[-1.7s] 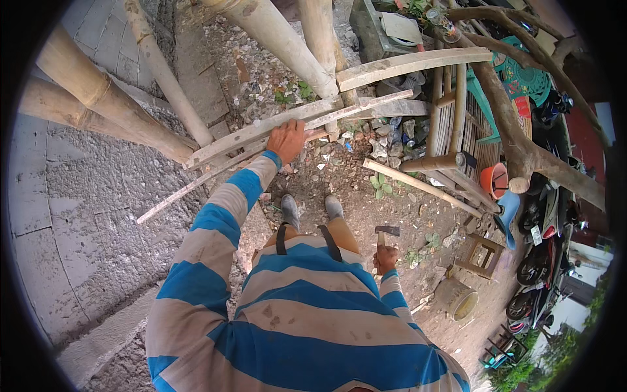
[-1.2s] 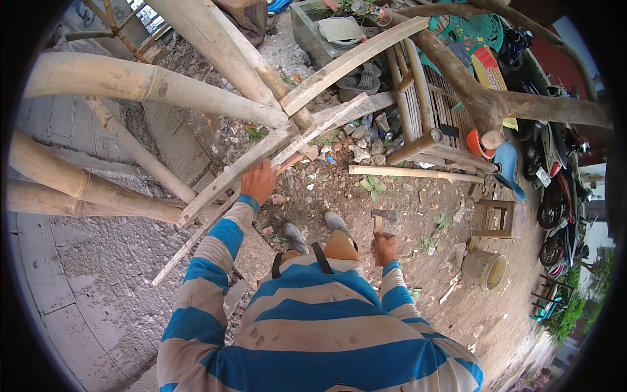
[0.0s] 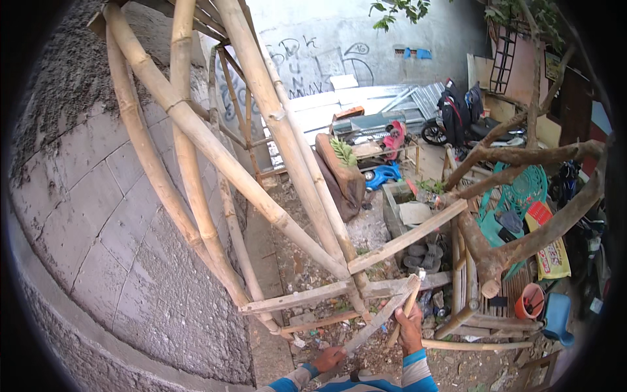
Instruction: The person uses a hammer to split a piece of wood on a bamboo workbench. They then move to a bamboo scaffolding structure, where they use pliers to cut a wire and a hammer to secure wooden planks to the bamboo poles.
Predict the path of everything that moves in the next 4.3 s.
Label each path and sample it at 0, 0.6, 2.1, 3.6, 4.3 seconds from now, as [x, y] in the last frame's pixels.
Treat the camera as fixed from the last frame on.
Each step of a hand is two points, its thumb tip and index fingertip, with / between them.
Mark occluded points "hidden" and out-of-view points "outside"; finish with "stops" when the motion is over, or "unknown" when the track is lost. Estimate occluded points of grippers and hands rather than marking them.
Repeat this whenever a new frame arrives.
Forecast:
long thin wooden slat: [375, 323] [335, 311] [312, 322] [331, 326] [342, 346]
wooden-handled hatchet hammer: [409, 305] [353, 295] [336, 309] [353, 318] [356, 331]
left hand: [345, 350]/[343, 356] [298, 306]/[307, 309] [316, 322]/[313, 325] [333, 329]/[334, 341] [346, 348]/[343, 339]
right hand: [397, 308]/[398, 299] [337, 301]/[347, 296] [327, 323]/[331, 317] [341, 317]/[344, 322] [345, 336]/[347, 334]

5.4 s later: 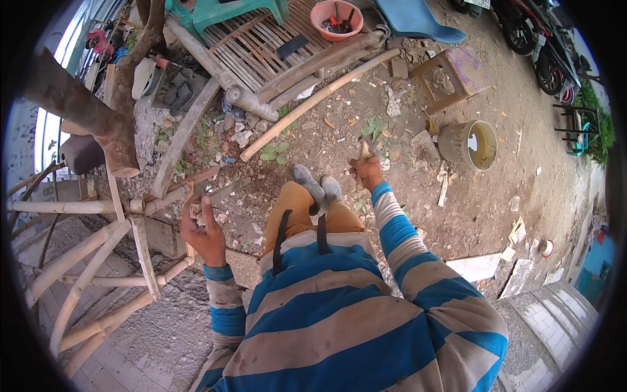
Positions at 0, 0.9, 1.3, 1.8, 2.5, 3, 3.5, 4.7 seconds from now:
long thin wooden slat: [216, 195] [240, 107] [250, 128] [251, 153] [244, 115] [258, 148] [331, 176] [366, 145]
wooden-handled hatchet hammer: [364, 153] [322, 55] [318, 54] [322, 50] stops
black and orange pliers: hidden [350, 33] [350, 33] [348, 31] [361, 23] [407, 93] [434, 165] [401, 127]
left hand: [205, 197]/[200, 192] [179, 118]/[186, 133] [189, 153]/[195, 172] [180, 198]/[193, 216] [190, 137]/[199, 144] [279, 127]/[272, 131] [253, 91]/[280, 104] [342, 125]/[367, 88]
right hand: [347, 158]/[354, 162] [323, 64]/[326, 62] [320, 61]/[321, 59] [350, 33]/[351, 34] [358, 14]/[368, 13] [415, 96]/[418, 99] [449, 179]/[446, 198] [434, 166]/[425, 155]

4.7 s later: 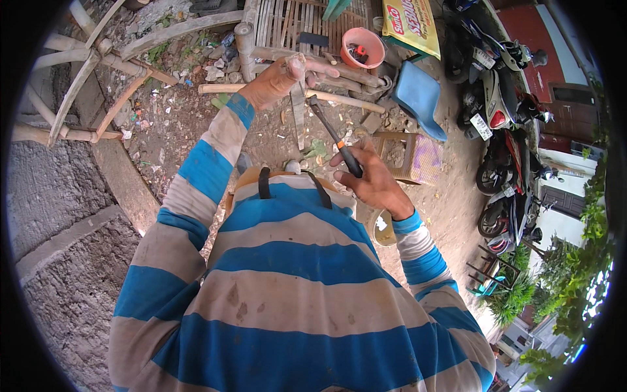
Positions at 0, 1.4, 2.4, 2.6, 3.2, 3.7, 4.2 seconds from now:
long thin wooden slat: [298, 106] [306, 120] [342, 134] [349, 137] [314, 113] [317, 115] [331, 122]
black and orange pliers: [335, 137] [347, 146] [352, 165] [357, 157] [329, 94] [328, 93] [366, 129]
left hand: [294, 66]/[332, 76] [319, 93]/[350, 100] [377, 116]/[375, 133] [382, 111]/[379, 129] [341, 53]/[344, 73] [332, 55]/[337, 73] [381, 73]/[379, 90]
right hand: [339, 174]/[338, 159] [341, 177]/[350, 164] [344, 184]/[351, 194] [347, 177]/[353, 187] [325, 125]/[331, 130] [346, 132]/[345, 128] [370, 143]/[370, 157]

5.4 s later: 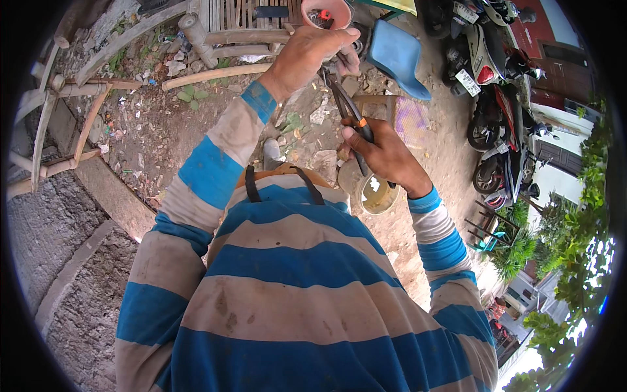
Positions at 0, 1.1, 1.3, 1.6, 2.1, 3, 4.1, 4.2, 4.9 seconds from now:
long thin wooden slat: [315, 83] [339, 82] [336, 79] [323, 71] [322, 84] [367, 159] [238, 99] [232, 98] [186, 62]
black and orange pliers: [353, 114] [364, 113] [354, 111] [341, 104] [343, 120] [340, 169] [283, 119] [280, 118] [292, 102]
small metal nail: hidden hidden hidden hidden hidden hidden [281, 75] [277, 73] [174, 9]
left hand: [349, 33]/[358, 61] [370, 46]/[366, 73] [366, 44]/[361, 71] [355, 35]/[351, 64] [355, 52]/[353, 76] [391, 143]/[377, 156] [273, 100]/[268, 98] [267, 97]/[263, 96] [166, 19]/[165, 24]
right hand: [344, 131]/[354, 145] [355, 131]/[363, 144] [343, 128]/[348, 136] [329, 115]/[333, 128] [338, 134]/[342, 143] [332, 176]/[335, 178] [278, 130]/[288, 121] [273, 128]/[283, 119] [285, 94]/[284, 102]

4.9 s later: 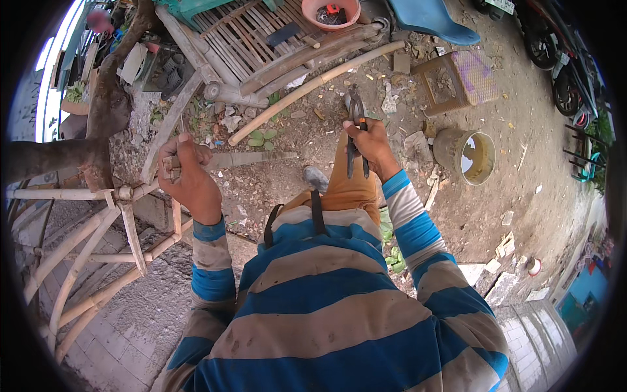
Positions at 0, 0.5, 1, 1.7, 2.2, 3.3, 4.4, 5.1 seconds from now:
long thin wooden slat: [230, 160] [241, 150] [250, 175] [220, 213] [208, 336] [217, 291] [269, 317] [247, 298]
wooden-handled hatchet hammer: [311, 41] [311, 41] [312, 41] [307, 59] [249, 246] [223, 309] [231, 281] [223, 291]
black and orange pliers: [356, 127] [347, 21] [333, 21] [333, 21] hidden hidden hidden hidden
small metal nail: [182, 123] [146, 198] [152, 228] [162, 263] outside hidden hidden hidden
left hand: [182, 138]/[187, 140] [149, 210]/[165, 210] [174, 258]/[187, 256] [164, 271]/[175, 268] outside [350, 311]/[353, 306] [288, 376]/[302, 372] [237, 335]/[256, 342]
right hand: [345, 121]/[348, 129] [342, 25]/[347, 26] [314, 39]/[318, 34] [313, 65]/[313, 67] [248, 254]/[254, 253] [242, 310]/[234, 307] [244, 284]/[244, 281] [232, 296]/[235, 294]

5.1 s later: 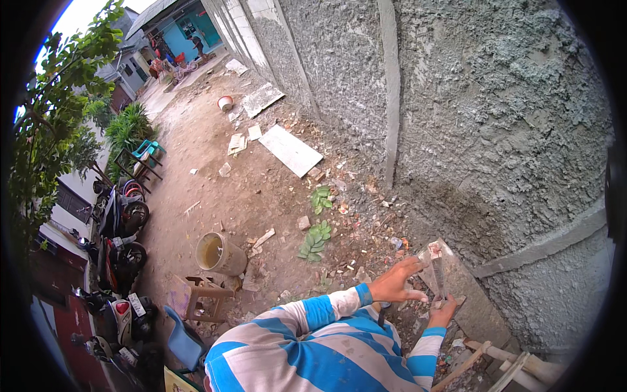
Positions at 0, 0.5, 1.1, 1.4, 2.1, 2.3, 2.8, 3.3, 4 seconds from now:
long thin wooden slat: [439, 279] [476, 326] outside outside outside [470, 391] [464, 391] outside outside
wooden-handled hatchet hammer: [453, 304] [434, 340] [406, 381] outside outside outside outside outside outside
left hand: [420, 301]/[422, 266] [469, 321]/[488, 292] [445, 372]/[458, 379] outside outside outside outside outside outside
right hand: [450, 292]/[448, 290] [471, 307]/[470, 303] [443, 363]/[445, 357] [396, 391]/[394, 391] outside outside outside outside outside

